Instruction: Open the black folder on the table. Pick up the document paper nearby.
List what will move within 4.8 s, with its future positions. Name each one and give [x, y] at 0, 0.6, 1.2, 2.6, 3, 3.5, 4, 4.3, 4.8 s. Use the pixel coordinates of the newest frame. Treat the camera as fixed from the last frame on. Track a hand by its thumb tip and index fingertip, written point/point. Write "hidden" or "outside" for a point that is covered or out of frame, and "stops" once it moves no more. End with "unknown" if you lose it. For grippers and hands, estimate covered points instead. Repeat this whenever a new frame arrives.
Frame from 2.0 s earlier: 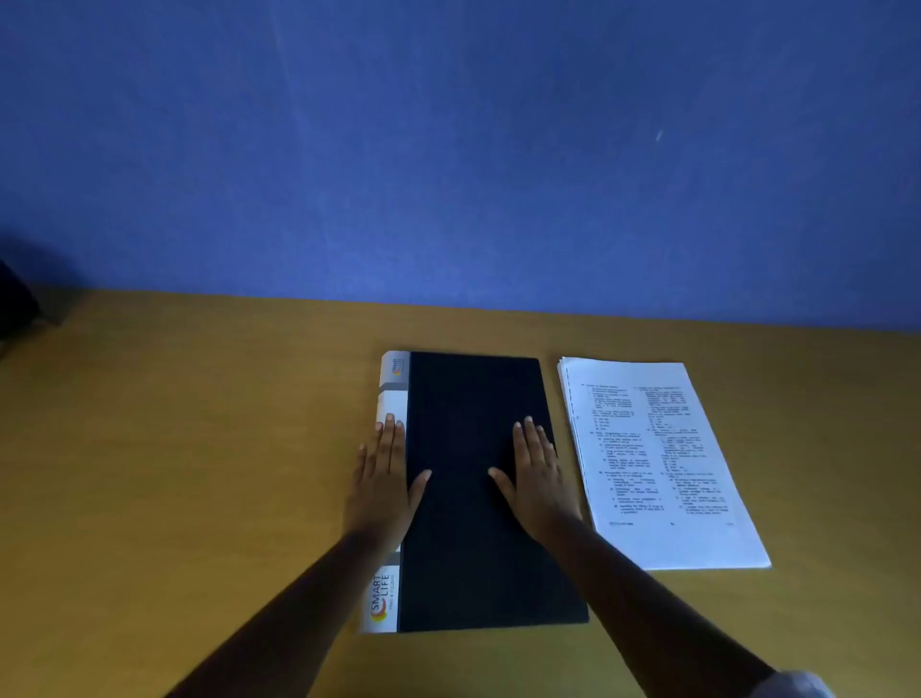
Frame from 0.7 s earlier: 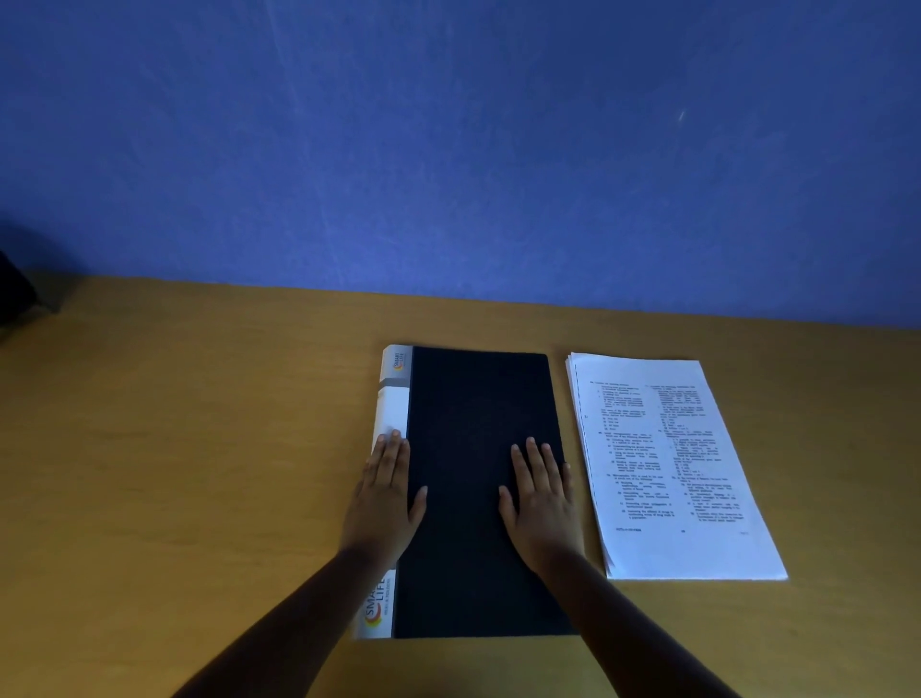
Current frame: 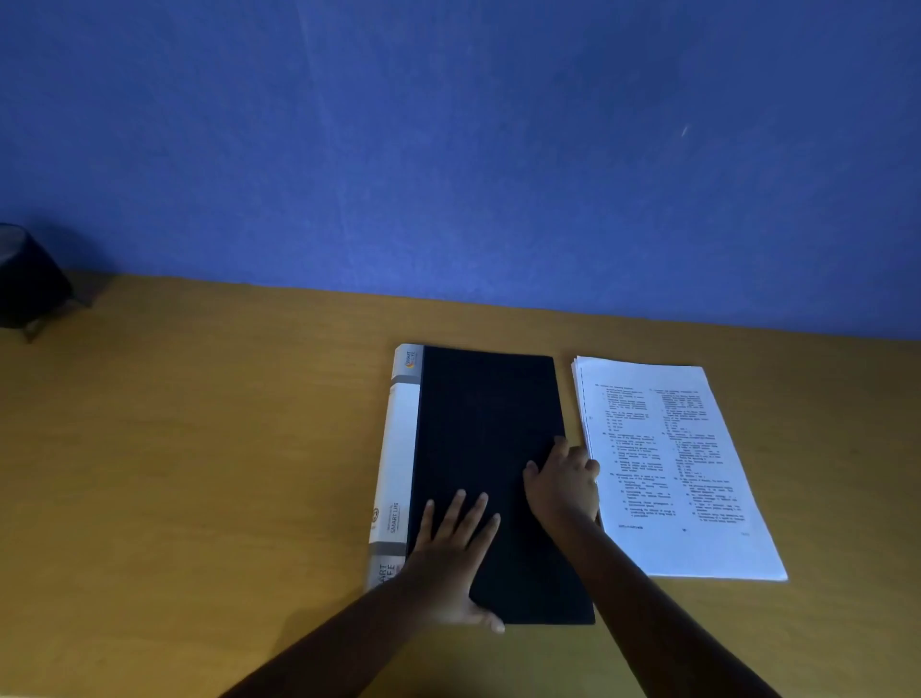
black folder with white spine: [479, 476] [476, 471] [465, 436] [375, 431] [372, 422] stops
left hand: [500, 627]/[497, 509] [486, 611]/[513, 521] [467, 558]/[491, 493] [219, 546]/[239, 548] [310, 486]/[312, 493] [412, 454]/[393, 412] [410, 457]/[382, 417] stops
right hand: [534, 460]/[562, 438] [548, 449]/[580, 449] [589, 423]/[553, 427] [484, 469]/[496, 432] [486, 463]/[495, 425] [486, 447]/[496, 413] stops

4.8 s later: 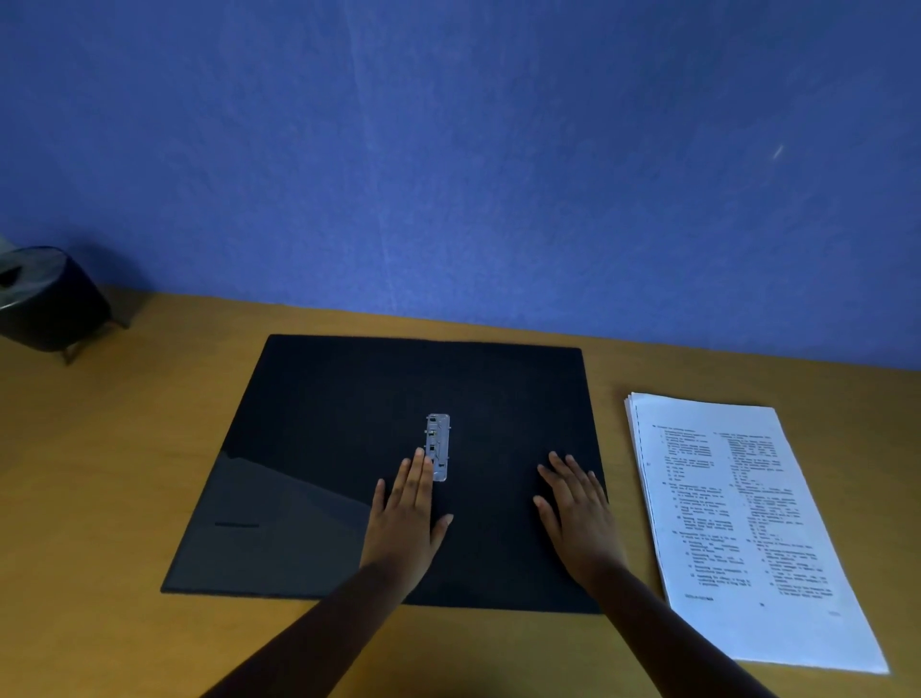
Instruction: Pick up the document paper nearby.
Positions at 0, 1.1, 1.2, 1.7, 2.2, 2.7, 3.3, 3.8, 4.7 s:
left hand: [447, 504]/[421, 451] [440, 526]/[424, 490] [442, 528]/[419, 487] [421, 496]/[415, 425] [410, 416]/[425, 372] [412, 414]/[432, 375] [421, 435]/[421, 379] [604, 526]/[597, 479] [651, 520]/[645, 523]
right hand: [537, 495]/[543, 459] [538, 496]/[543, 460] [538, 496]/[543, 460] [539, 496]/[542, 460] [537, 496]/[542, 460] [537, 496]/[542, 460] [542, 486]/[546, 454] [702, 508]/[716, 491] [800, 512]/[836, 529]

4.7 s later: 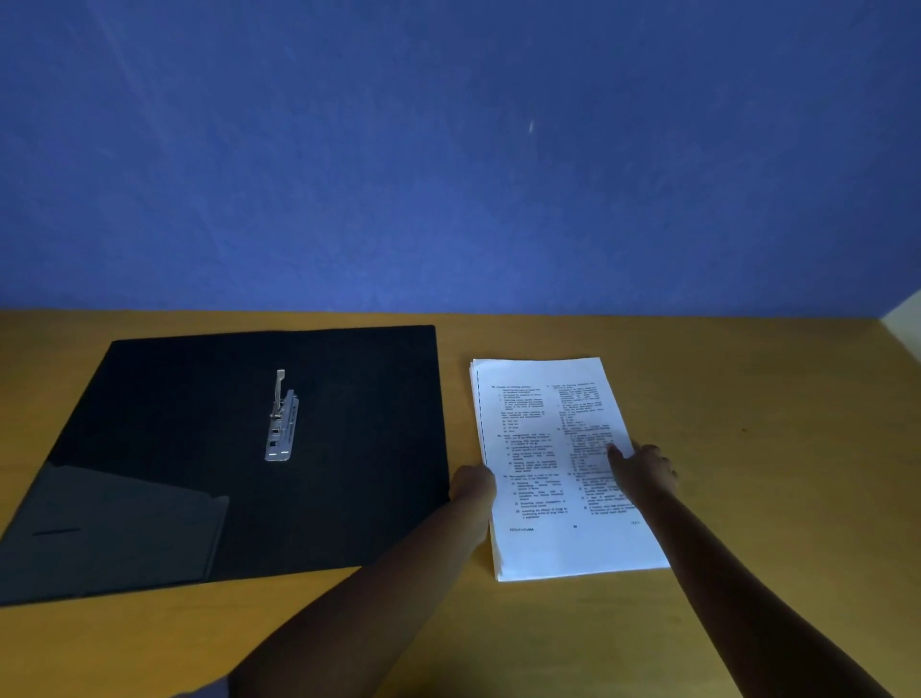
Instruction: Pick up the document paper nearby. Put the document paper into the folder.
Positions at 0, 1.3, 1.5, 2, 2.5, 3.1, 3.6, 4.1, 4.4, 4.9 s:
stack of printed document papers: [561, 461] [428, 365] [396, 363] [372, 370] [381, 382] [404, 434] [394, 430] [384, 426] [379, 428] [375, 432]
left hand: [482, 468]/[485, 473] [344, 401]/[344, 375] [299, 402]/[291, 376] [289, 424]/[289, 393] [299, 427]/[303, 412] [241, 429]/[222, 402] [251, 434]/[234, 410] stops
right hand: [611, 443]/[647, 455] [514, 410]/[501, 389] [471, 419]/[466, 391] [439, 405]/[430, 393] [454, 404]/[448, 396] [460, 422]/[460, 409] [452, 425]/[449, 412] [443, 425]/[443, 412] [437, 426]/[436, 414] [427, 421]/[437, 412]

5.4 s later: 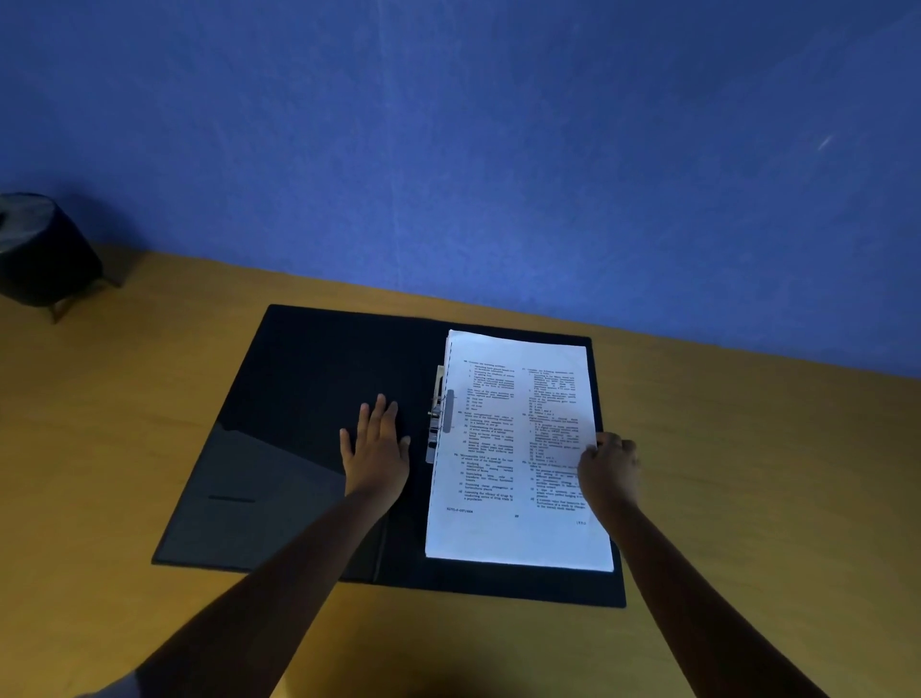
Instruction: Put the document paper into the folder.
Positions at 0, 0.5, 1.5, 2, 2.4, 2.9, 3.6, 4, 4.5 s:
left hand: [400, 432]/[389, 398] [469, 565]/[464, 493] [479, 561]/[470, 504] [480, 566]/[472, 502] [448, 499]/[432, 447] [444, 495]/[430, 449] [403, 428]/[411, 391] [424, 368]/[427, 360] [440, 399]/[445, 395]
right hand: [596, 449]/[600, 440] [598, 406]/[574, 365] [551, 365]/[528, 331] [605, 412]/[606, 386] [606, 443]/[598, 426] [575, 434]/[596, 399] [516, 463]/[504, 415] stops

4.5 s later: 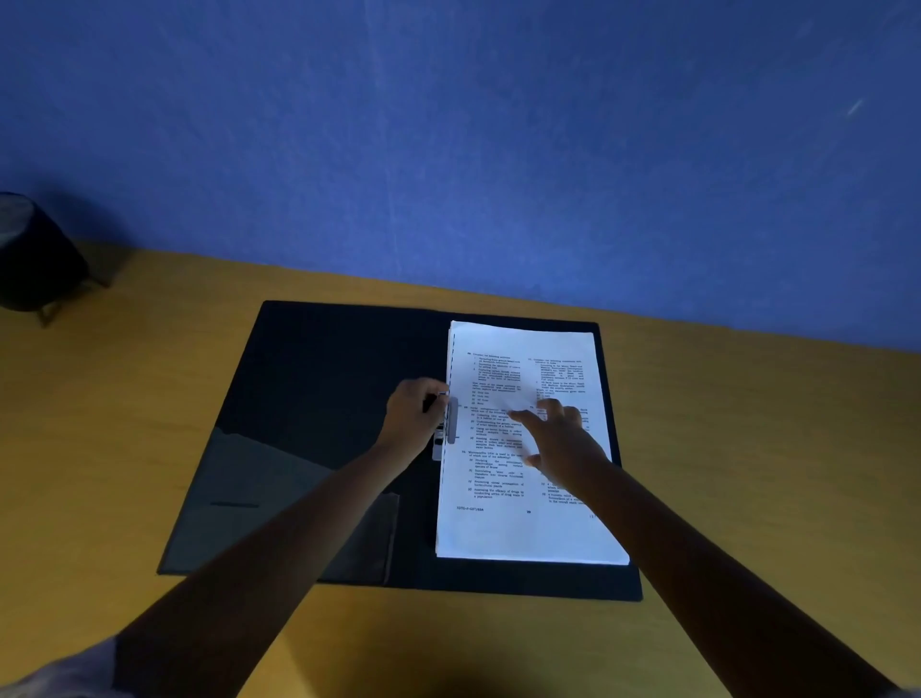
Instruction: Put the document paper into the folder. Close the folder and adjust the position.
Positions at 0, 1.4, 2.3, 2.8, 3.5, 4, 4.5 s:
left hand: [444, 394]/[449, 389] [453, 427]/[421, 387] [455, 433]/[427, 387] [381, 443]/[356, 406] [291, 477]/[220, 464] [234, 456]/[182, 453] [197, 443]/[193, 450]
right hand: [526, 458]/[512, 406] [523, 457]/[512, 407] [523, 458]/[512, 407] [543, 465]/[547, 426] [591, 502]/[630, 498] stops

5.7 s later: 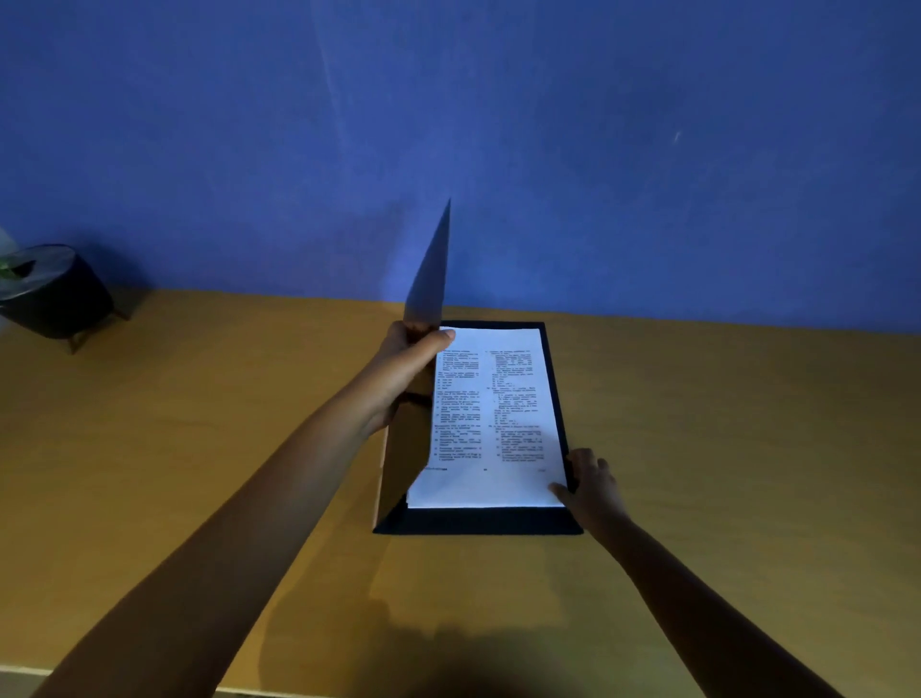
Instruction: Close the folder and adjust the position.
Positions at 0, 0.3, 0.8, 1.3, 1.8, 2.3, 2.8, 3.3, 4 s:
black folder with white spine: [468, 417] [482, 415] [478, 434] [475, 437] [491, 436] [466, 453] [460, 432] [330, 398] [244, 397]
left hand: [450, 330]/[436, 330] [546, 378]/[510, 367] [572, 467]/[533, 423] [436, 452]/[378, 427] [425, 438]/[405, 456] [389, 447]/[381, 464] [377, 443]/[373, 443] [231, 418]/[232, 419] [150, 407]/[143, 405]
right hand: [552, 489]/[571, 459] [561, 476]/[574, 465] [589, 481]/[593, 476] [576, 494]/[566, 498] [582, 485]/[575, 495] [530, 461]/[548, 473] [505, 453]/[536, 457] [394, 425]/[390, 407] [303, 425]/[298, 430]

